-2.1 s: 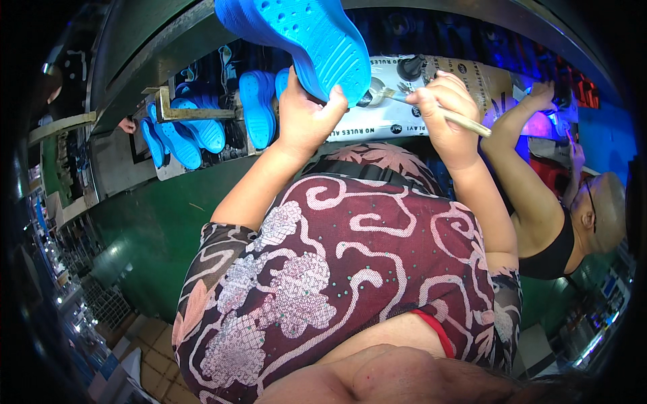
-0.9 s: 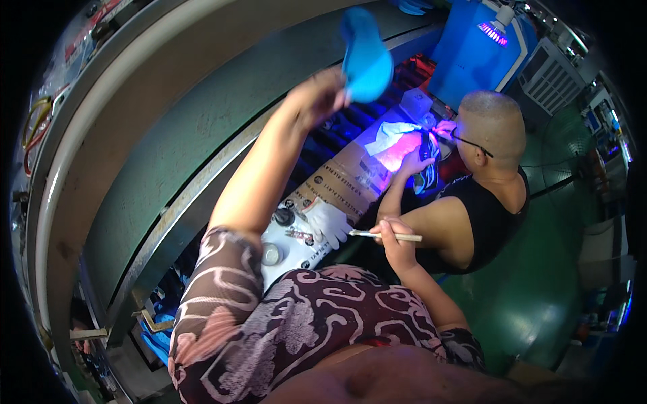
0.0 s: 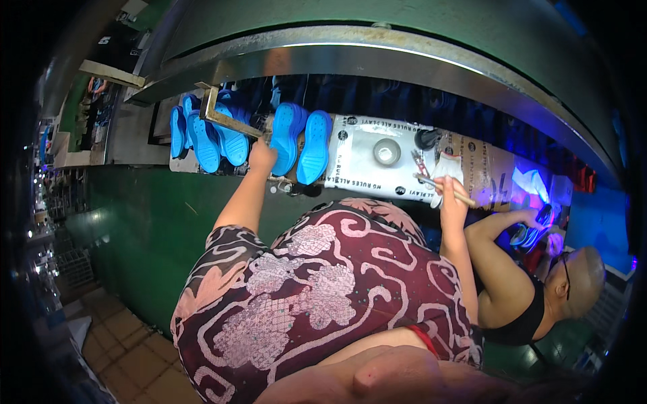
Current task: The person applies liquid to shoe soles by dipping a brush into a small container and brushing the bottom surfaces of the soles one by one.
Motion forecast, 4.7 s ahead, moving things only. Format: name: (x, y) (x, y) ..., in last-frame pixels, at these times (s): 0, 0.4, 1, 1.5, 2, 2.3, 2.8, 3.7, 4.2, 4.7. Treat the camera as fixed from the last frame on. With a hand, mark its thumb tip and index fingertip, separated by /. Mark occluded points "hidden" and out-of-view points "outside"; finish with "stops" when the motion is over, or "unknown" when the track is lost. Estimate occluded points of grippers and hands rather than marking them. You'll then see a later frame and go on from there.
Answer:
wooden-handled brush: (445, 189) (412, 166) (415, 164) (435, 179) (435, 182) (429, 177) (421, 187) (461, 219) (457, 233) (449, 207)
blue shoe sole: (286, 137) (288, 133) (284, 121) (348, 87) (376, 94) (368, 97) (356, 97) (482, 150) hidden hidden
left hand: (271, 147)/(263, 135) (270, 146)/(266, 144) (289, 178)/(283, 163) (350, 145)/(340, 120) (363, 147)/(360, 121) (362, 149)/(359, 123) (365, 149)/(362, 127) (424, 167)/(436, 141) (543, 129)/(541, 122) (297, 143)/(294, 130)
right hand: (447, 179)/(436, 183) (404, 158)/(405, 159) (410, 156)/(406, 159) (445, 167)/(429, 169) (427, 167)/(422, 173) (421, 163)/(423, 170) (412, 171)/(413, 179) (469, 208)/(456, 211) (465, 222)/(453, 222) (449, 192)/(435, 196)

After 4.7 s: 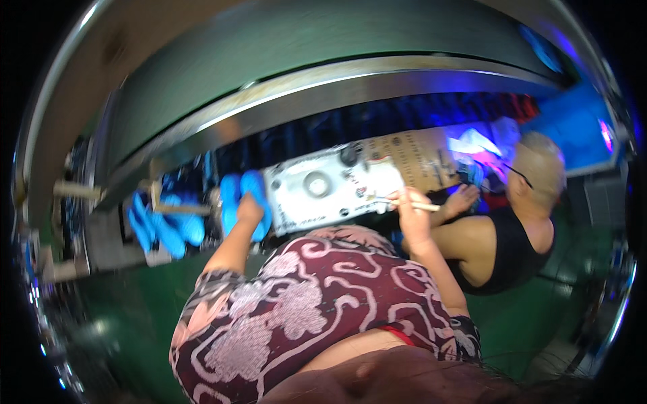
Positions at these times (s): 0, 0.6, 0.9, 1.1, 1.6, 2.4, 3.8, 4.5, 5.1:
wooden-handled brush: (406, 203) (385, 199) (377, 196) (374, 190) (350, 193) (363, 189) (360, 194) (408, 216) (399, 201)
blue shoe sole: (256, 200) (238, 198) (243, 200) (224, 185) (251, 169) (271, 157) (279, 174) (474, 61) (542, 43)
left hand: (258, 203)/(250, 193) (257, 207)/(248, 201) (259, 212)/(262, 209) (258, 214)/(255, 198) (286, 191)/(269, 172) (296, 186)/(277, 164) (307, 188)/(303, 169) (439, 59)/(444, 66) (241, 182)/(238, 178)
right hand: (400, 191)/(390, 200) (386, 185)/(376, 194) (377, 180)/(367, 191) (372, 175)/(363, 187) (341, 183)/(339, 191) (347, 180)/(351, 186) (352, 180)/(352, 188) (411, 202)/(402, 209) (397, 185)/(386, 194)

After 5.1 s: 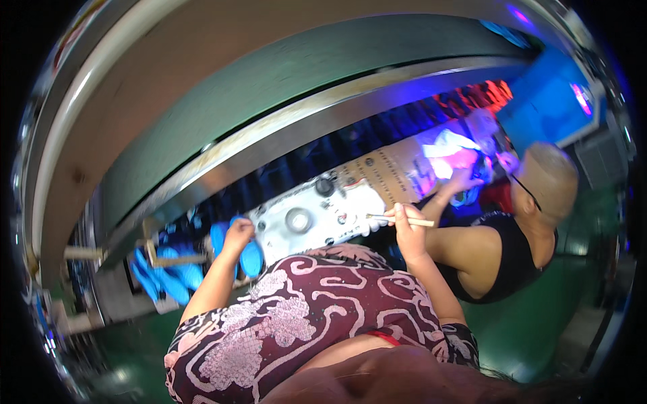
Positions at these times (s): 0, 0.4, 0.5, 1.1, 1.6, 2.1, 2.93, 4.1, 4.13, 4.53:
wooden-handled brush: (401, 219) (380, 210) (385, 212) (393, 214) (393, 206) (359, 230) (362, 232) (362, 219) (368, 218) (375, 215)
blue shoe sole: (219, 238) (219, 238) (219, 238) (256, 239) (261, 238) (272, 221) (274, 209) (282, 196) (284, 196) (291, 192)
left hand: (251, 223)/(248, 219) (237, 263)/(229, 262) (239, 259)/(230, 259) (239, 253)/(244, 256) (279, 255)/(261, 239) (300, 232)/(277, 212) (301, 228)/(280, 206) (303, 223)/(284, 203) (304, 223)/(285, 204) (307, 221)/(287, 196)
right hand: (397, 205)/(388, 214) (380, 197)/(373, 208) (382, 198)/(374, 209) (387, 202)/(379, 212) (387, 192)/(378, 205) (346, 221)/(348, 227) (351, 226)/(358, 229) (349, 209)/(353, 217) (351, 208)/(354, 217) (358, 210)/(363, 213)

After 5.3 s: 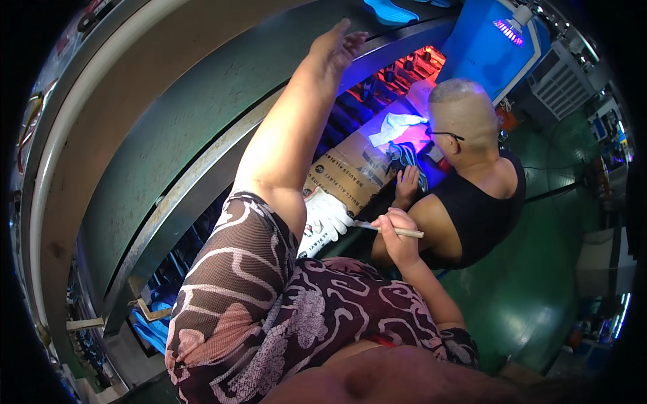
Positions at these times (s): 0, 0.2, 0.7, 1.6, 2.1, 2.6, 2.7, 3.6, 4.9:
wooden-handled brush: (388, 229) (379, 229) (332, 222) (295, 227) (303, 220) (285, 247) (286, 246) (285, 251) (353, 227)
blue shoe sole: (235, 271) (237, 272) (240, 274) (208, 300) (189, 273) (202, 230) (200, 232) (202, 250) (264, 198)
left hand: (350, 26)/(358, 37) (328, 122)/(340, 117) (239, 287)/(228, 280) (223, 313)/(224, 303) (224, 285)/(209, 277) (245, 253)/(232, 238) (243, 251)/(229, 235) (239, 259)/(233, 245) (259, 245)/(277, 196)
right hand: (381, 217)/(378, 225) (371, 219)/(368, 226) (321, 215)/(321, 225) (287, 229)/(289, 228) (300, 208)/(297, 219) (271, 241)/(276, 243) (269, 243)/(275, 244) (268, 249)/(275, 250) (337, 218)/(338, 225)

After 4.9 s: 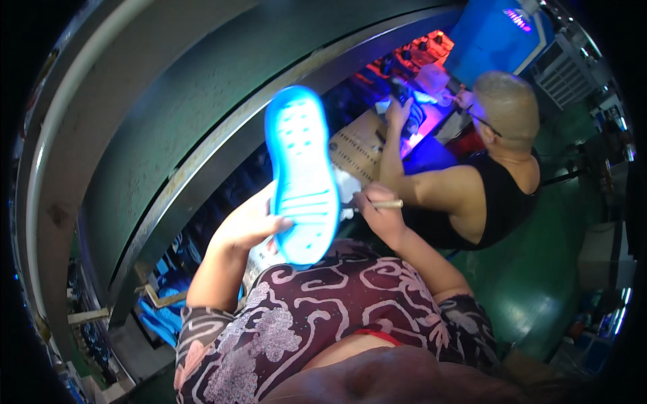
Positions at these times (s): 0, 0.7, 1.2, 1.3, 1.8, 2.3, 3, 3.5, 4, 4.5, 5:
wooden-handled brush: (372, 204) (364, 211) (337, 208) (342, 206) (330, 206) (297, 238) (299, 238) (304, 238) (335, 211) (374, 216) (345, 202)
blue shoe sole: (302, 176) outside hidden hidden hidden hidden hidden hidden hidden hidden hidden
blue shoe sole: (217, 279) (217, 279) (217, 279) (216, 282) (178, 347) (191, 266) (197, 264) (198, 271) (182, 253) (353, 21) outside
left hand: (293, 222)/(303, 175) (249, 235)/(245, 226) (224, 285)/(224, 289) (220, 284)/(224, 287) (239, 295)/(221, 286) (250, 257)/(214, 246) (256, 252)/(222, 243) (255, 249)/(226, 247) (243, 244)/(211, 234) (325, 30)/(334, 36) (235, 231)/(236, 225)
right hand: (358, 195)/(358, 202) (354, 203)/(353, 210) (326, 201)/(324, 211) (330, 200)/(327, 211) (319, 195)/(317, 212) (277, 240)/(285, 241) (280, 239)/(290, 238) (284, 242)/(294, 240) (312, 203)/(315, 213) (367, 202)/(364, 214) (340, 189)/(335, 204)

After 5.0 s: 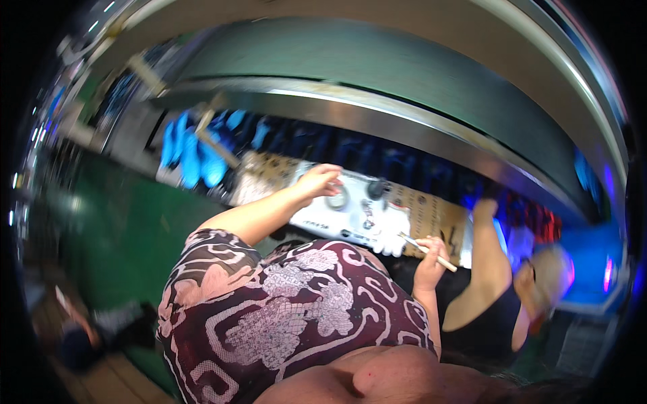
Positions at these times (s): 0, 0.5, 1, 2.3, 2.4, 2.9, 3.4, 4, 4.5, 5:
wooden-handled brush: (428, 251) (271, 178) hidden hidden hidden hidden (282, 188) (356, 214) (335, 225) (339, 221)
stack of blue shoe soles: (194, 160) (194, 160) (203, 158) (196, 202) (209, 206) (249, 177) (239, 172) stops
blue shoe sole: (212, 164) (212, 164) (221, 157) (216, 205) (230, 212) (267, 196) (260, 193) (235, 164) (294, 141) (289, 146)
left hand: (337, 172)/(339, 169) (189, 192)/(178, 194) (197, 156)/(196, 153) (193, 212)/(198, 210) (205, 220)/(206, 218) (246, 172)/(233, 173) (251, 220)/(245, 217) (242, 201)/(242, 183) (292, 194)/(290, 160) (289, 197)/(284, 165)
right hand: (437, 241)/(420, 244) (265, 181)/(264, 174) (225, 179)/(237, 173) (217, 207)/(231, 188) (231, 213)/(244, 190) (267, 193)/(286, 187) (267, 196)/(280, 187) (384, 203)/(354, 208) (327, 215)/(328, 218) (332, 205)/(328, 211)

